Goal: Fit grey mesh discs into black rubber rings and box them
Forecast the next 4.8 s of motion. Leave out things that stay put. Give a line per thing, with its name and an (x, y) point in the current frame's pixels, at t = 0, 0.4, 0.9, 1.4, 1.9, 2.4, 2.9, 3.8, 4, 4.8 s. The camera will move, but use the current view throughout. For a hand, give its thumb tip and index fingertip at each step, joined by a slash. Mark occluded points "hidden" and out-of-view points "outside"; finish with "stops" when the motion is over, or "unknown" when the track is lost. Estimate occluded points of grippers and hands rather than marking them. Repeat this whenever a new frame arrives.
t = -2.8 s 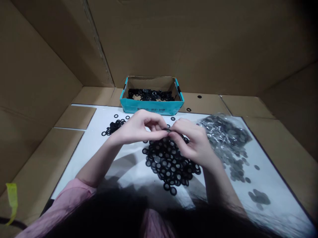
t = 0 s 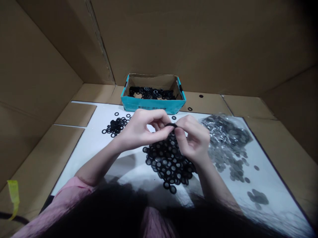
black rubber ring: (172, 125) (176, 128) (177, 123) (173, 125) (179, 128) (175, 128) (175, 129) (173, 125) stops
left hand: (171, 129)/(167, 131) (181, 139)/(179, 125) (179, 130)/(175, 124) (171, 129)/(170, 130) (183, 139)/(181, 127) (179, 135)/(179, 124) (175, 131)/(180, 126) (174, 130)/(165, 134) (173, 130)/(163, 134) (172, 127)/(164, 132)
right hand: (175, 129)/(173, 135) (179, 125)/(173, 137) (180, 126)/(175, 136) (176, 127)/(175, 133) (180, 124)/(171, 134) (179, 127)/(171, 127) (170, 131)/(170, 127) (174, 129)/(176, 131) (172, 130)/(174, 132) (173, 129)/(174, 129)

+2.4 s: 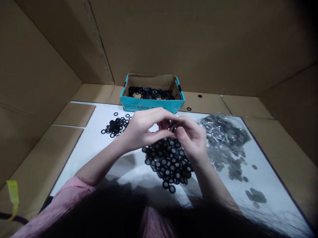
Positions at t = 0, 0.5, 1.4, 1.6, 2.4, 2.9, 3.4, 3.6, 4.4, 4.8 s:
grey mesh disc: hidden hidden hidden hidden hidden hidden hidden hidden (170, 124) (178, 127)
left hand: (177, 134)/(178, 124) (173, 131)/(178, 126) (173, 130)/(163, 134) (171, 129)/(161, 133) (171, 127)/(162, 132) (168, 125)/(162, 130) (171, 122)/(165, 129) (171, 126)/(166, 128) (176, 116)/(163, 127) (182, 126)/(174, 131)
right hand: (177, 126)/(169, 127) (169, 131)/(168, 127) (173, 129)/(174, 131) (171, 130)/(172, 131) (171, 128)/(172, 129) (170, 128)/(172, 129) (174, 123)/(173, 124) (172, 125)/(171, 126) (170, 128)/(171, 119) (178, 131)/(172, 121)

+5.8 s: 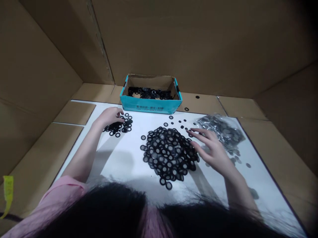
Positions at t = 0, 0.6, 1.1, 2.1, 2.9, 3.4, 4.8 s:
black rubber ring: hidden (121, 118) (134, 117) (174, 123) (168, 126) (175, 120) (169, 122)
grey mesh disc: hidden (222, 159) (230, 150) (175, 121) (168, 125) (175, 120) (169, 122)
left hand: (125, 121)/(123, 116) (123, 120)/(122, 116) (135, 118)/(132, 117) (175, 127)/(170, 124) (171, 130)/(162, 130) (177, 123)/(171, 124) (169, 126)/(166, 128)
right hand: (192, 143)/(187, 133) (223, 159)/(224, 160) (229, 151)/(231, 150) (175, 124)/(174, 125) (172, 125)/(172, 135) (176, 121)/(175, 130) (171, 123)/(172, 130)

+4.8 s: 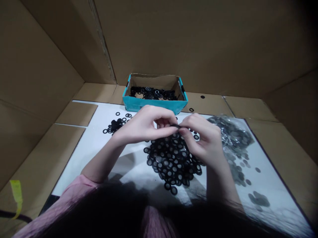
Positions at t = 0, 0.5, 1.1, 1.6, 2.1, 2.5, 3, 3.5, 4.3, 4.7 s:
black rubber ring: (176, 126) (172, 127) (181, 122) (178, 125) (178, 119) (179, 124) (185, 127) (185, 131) (179, 130) (176, 143)
grey mesh disc: (176, 126) (172, 128) (181, 124) (180, 122) (178, 121) (181, 123) (185, 127) hidden hidden (176, 143)
left hand: (177, 131)/(174, 133) (172, 133)/(168, 134) (183, 127)/(176, 127) (179, 130)/(174, 131) (181, 124)/(177, 123) (182, 129)/(175, 129) (189, 141)/(186, 126) (193, 145)/(183, 132) (183, 136)/(183, 129) (130, 125)/(128, 118)
right hand: (179, 127)/(180, 135) (176, 129)/(177, 136) (184, 125)/(183, 130) (180, 127)/(183, 137) (181, 124)/(183, 134) (184, 125)/(183, 134) (188, 123)/(181, 135) (190, 127)/(178, 136) (178, 133)/(177, 128) (177, 145)/(173, 140)

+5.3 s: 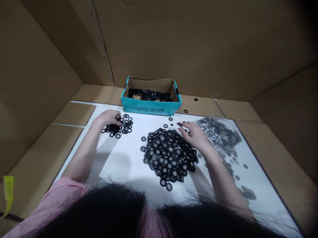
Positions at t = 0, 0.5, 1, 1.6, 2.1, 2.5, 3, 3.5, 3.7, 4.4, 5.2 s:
black rubber ring: (119, 118) (119, 118) (115, 118) (115, 117) (116, 116) (139, 117) (171, 126) (173, 126) (172, 125) (173, 126) (171, 131)
grey mesh disc: hidden hidden hidden hidden hidden (209, 141) (173, 129) (173, 126) (172, 125) (173, 126) (171, 131)
left hand: (121, 125)/(120, 120) (122, 124)/(121, 120) (115, 123)/(119, 120) (114, 120)/(117, 120) (118, 117)/(118, 118) (138, 117)/(138, 116) (171, 129)/(166, 130) (174, 126)/(170, 129) (174, 122)/(169, 125) (175, 128)/(169, 129) (171, 134)/(163, 135)
right hand: (179, 128)/(177, 125) (166, 129)/(163, 126) (188, 140)/(183, 136) (215, 157)/(215, 153) unknown

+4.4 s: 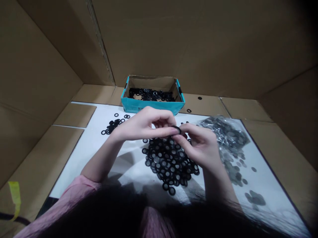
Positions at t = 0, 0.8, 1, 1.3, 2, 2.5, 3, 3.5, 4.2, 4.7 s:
black rubber ring: (176, 130) (174, 136) (173, 135) (172, 135) (179, 127) (172, 130) (187, 124) (178, 128) (186, 129) (182, 126)
grey mesh disc: (176, 130) (174, 136) (173, 135) (172, 135) (179, 128) (172, 131) (187, 124) (178, 129) (186, 129) (182, 127)
left hand: (178, 133)/(172, 134) (175, 139)/(165, 140) (173, 139)/(163, 139) (170, 137)/(166, 139) (179, 130)/(174, 131) (174, 135)/(168, 134) (189, 125)/(182, 126) (179, 133)/(174, 133) (187, 140)/(186, 125) (181, 130)/(180, 128)
right hand: (173, 135)/(177, 141) (175, 138)/(179, 146) (174, 137)/(178, 145) (173, 136)/(175, 143) (178, 131)/(183, 139) (174, 135)/(178, 142) (185, 128)/(183, 138) (179, 132)/(179, 138) (189, 126)/(183, 138) (185, 127)/(180, 135)

